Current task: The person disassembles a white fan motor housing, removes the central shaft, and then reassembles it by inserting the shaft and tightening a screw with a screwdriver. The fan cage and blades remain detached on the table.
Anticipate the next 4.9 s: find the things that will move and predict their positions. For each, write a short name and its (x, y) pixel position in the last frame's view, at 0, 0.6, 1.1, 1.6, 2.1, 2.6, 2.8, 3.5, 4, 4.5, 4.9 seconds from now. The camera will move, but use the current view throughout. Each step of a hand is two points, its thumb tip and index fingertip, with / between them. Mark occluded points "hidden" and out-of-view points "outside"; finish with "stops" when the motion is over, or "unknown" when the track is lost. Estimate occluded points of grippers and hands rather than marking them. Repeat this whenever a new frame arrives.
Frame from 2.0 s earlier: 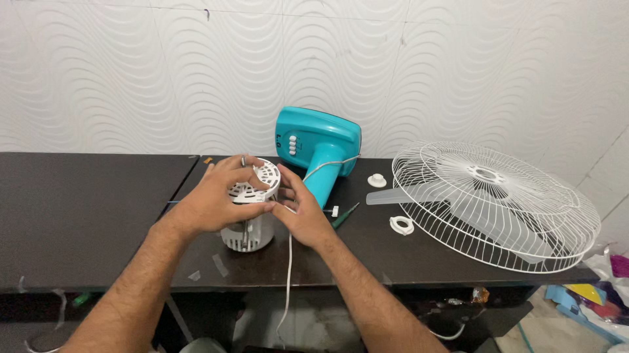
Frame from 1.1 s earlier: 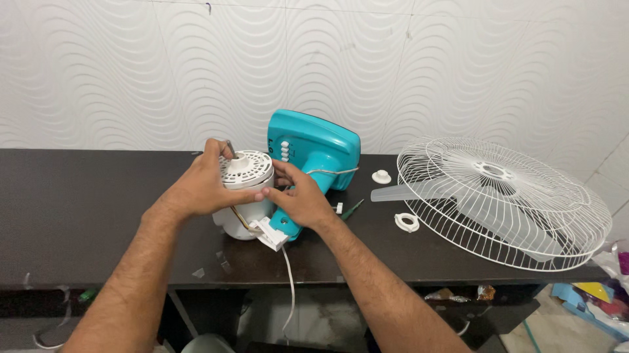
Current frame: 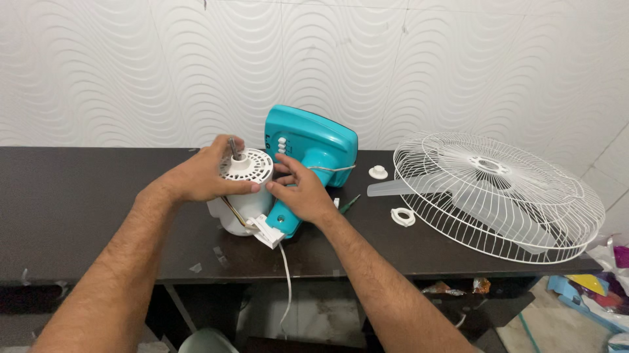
white fan motor housing: (245, 193) (239, 195) (245, 197) (237, 202) (235, 208) (233, 206) (228, 205) (244, 201) (255, 200) (250, 199) (259, 201)
teal fan base: (312, 159) (310, 163) (307, 168) (309, 170) (307, 168) (307, 168) (311, 168) (323, 159) (329, 150) (331, 143) (331, 143)
left hand: (256, 190)/(235, 148) (246, 205)/(232, 146) (268, 212)/(230, 162) (223, 167)/(230, 165) (242, 160)/(248, 171) (234, 159)/(236, 167) (220, 160)/(230, 170) (229, 207)/(230, 179) (263, 208)/(217, 169) (265, 202)/(226, 173) (252, 196)/(216, 164)
right hand: (268, 187)/(278, 155) (248, 209)/(274, 156) (269, 202)/(271, 162) (244, 213)/(269, 166) (245, 228)/(263, 170) (245, 218)/(257, 164) (241, 211)/(251, 163) (278, 175)/(269, 165) (263, 211)/(264, 166) (265, 200)/(270, 163) (275, 188)/(278, 164)

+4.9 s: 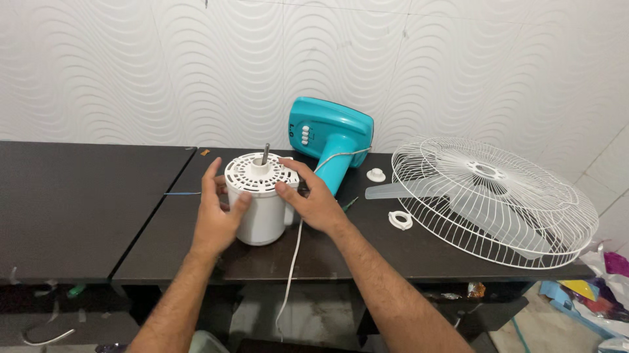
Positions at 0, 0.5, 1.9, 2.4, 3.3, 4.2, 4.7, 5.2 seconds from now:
left hand: (254, 194)/(217, 160) (244, 179)/(228, 159) (251, 178)/(230, 161) (263, 179)/(232, 162) (229, 178)/(235, 167) (234, 180)/(231, 164) (248, 183)/(235, 168) (269, 196)/(234, 161)
right hand: (277, 186)/(279, 163) (265, 189)/(275, 160) (263, 208)/(278, 153) (267, 209)/(279, 155) (270, 211)/(281, 157) (268, 210)/(280, 156) (269, 211)/(279, 157) (273, 209)/(292, 157)

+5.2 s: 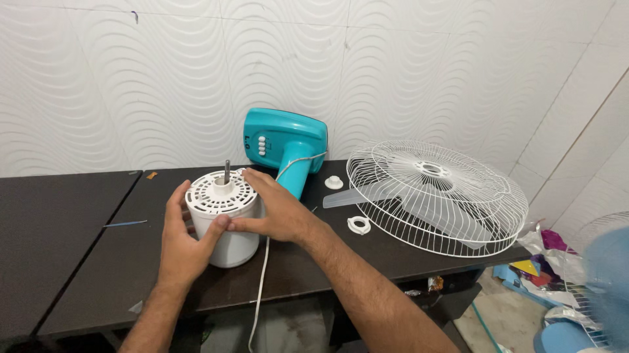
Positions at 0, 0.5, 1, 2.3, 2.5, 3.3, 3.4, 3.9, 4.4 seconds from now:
left hand: (226, 217)/(184, 183) (217, 216)/(184, 174) (221, 253)/(204, 184) (227, 232)/(226, 197) (229, 234)/(231, 200) (228, 232)/(228, 203) (220, 231)/(230, 204) (221, 233)/(203, 219) (226, 222)/(217, 216)
right hand: (230, 230)/(247, 173) (247, 215)/(257, 177) (251, 262)/(253, 187) (245, 238)/(248, 205) (240, 235)/(247, 200) (234, 226)/(231, 203) (237, 223)/(232, 203) (222, 220)/(228, 202) (230, 213)/(232, 201)

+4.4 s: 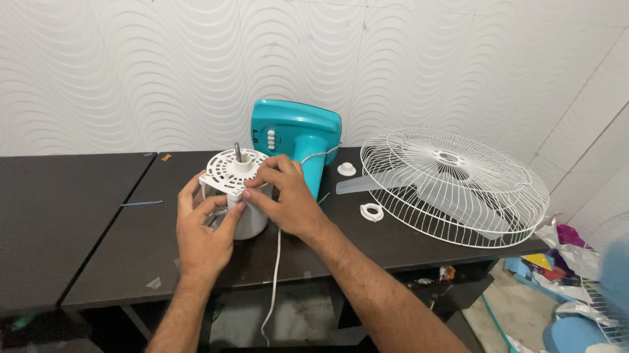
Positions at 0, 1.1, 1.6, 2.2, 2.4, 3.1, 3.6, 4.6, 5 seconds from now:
white fan motor housing: (238, 194) (248, 192) (239, 195) (244, 203) (244, 208) (256, 224) (254, 221) (239, 207) (240, 208)
left hand: (243, 206)/(234, 200) (242, 203)/(239, 195) (218, 192)/(197, 198) (220, 203)/(228, 198) (215, 202)/(187, 170) (258, 241)/(234, 187) (244, 233)/(232, 181) (255, 199)/(234, 165) (257, 205)/(236, 164)
right hand: (246, 197)/(248, 185) (252, 197)/(254, 186) (244, 220)/(251, 168) (254, 210)/(266, 158) (268, 209)/(260, 161) (294, 164)/(275, 171) (287, 171)/(285, 184) (250, 228)/(266, 171) (258, 221)/(270, 166)

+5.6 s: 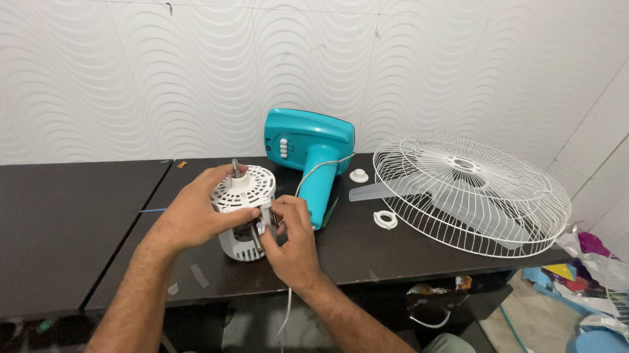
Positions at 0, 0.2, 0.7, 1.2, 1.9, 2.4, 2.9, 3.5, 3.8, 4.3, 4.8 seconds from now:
left hand: (259, 213)/(242, 166) (259, 214)/(239, 172) (263, 213)/(245, 179) (267, 218)/(242, 178) (253, 186)/(230, 167) (254, 200)/(228, 165) (256, 209)/(225, 174) (230, 224)/(232, 174) (232, 227)/(203, 198) (231, 212)/(229, 202) (231, 210)/(231, 202)
right hand: (263, 227)/(270, 206) (259, 232)/(263, 212) (261, 236)/(273, 208) (266, 221)/(278, 199) (257, 220)/(265, 200) (257, 220)/(264, 203) (262, 221)/(270, 195) (260, 215)/(253, 190) (247, 211)/(245, 192) (236, 193)/(254, 143) (236, 203)/(247, 151)

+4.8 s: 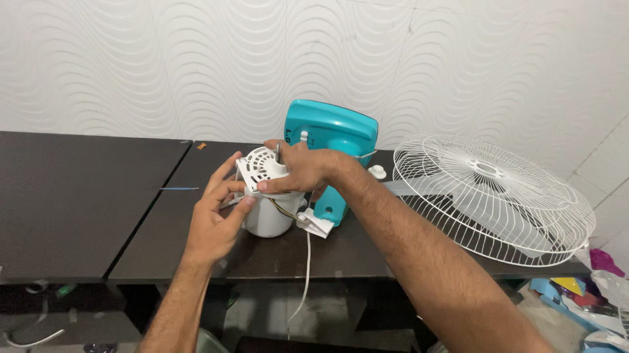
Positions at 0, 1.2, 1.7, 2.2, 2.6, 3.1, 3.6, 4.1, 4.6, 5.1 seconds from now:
white fan motor housing: (268, 193) (265, 193) (269, 194) (277, 197) (285, 197) (289, 198) stops
left hand: (253, 198)/(253, 190) (240, 186)/(248, 185) (244, 192)/(240, 179) (268, 193)/(244, 155) (300, 211)/(278, 178) (289, 191)/(294, 181) (297, 195)/(296, 189) (288, 184)/(292, 180) (271, 176)/(278, 173) (310, 193)/(311, 183)
right hand: (259, 191)/(270, 140) (250, 182)/(268, 154) (276, 166)/(284, 141) (289, 180)/(299, 148) (304, 192)/(314, 179) (304, 207)/(305, 201) (309, 201)/(307, 198) (298, 223)/(305, 198) (311, 208)/(318, 181) (306, 206)/(316, 198)

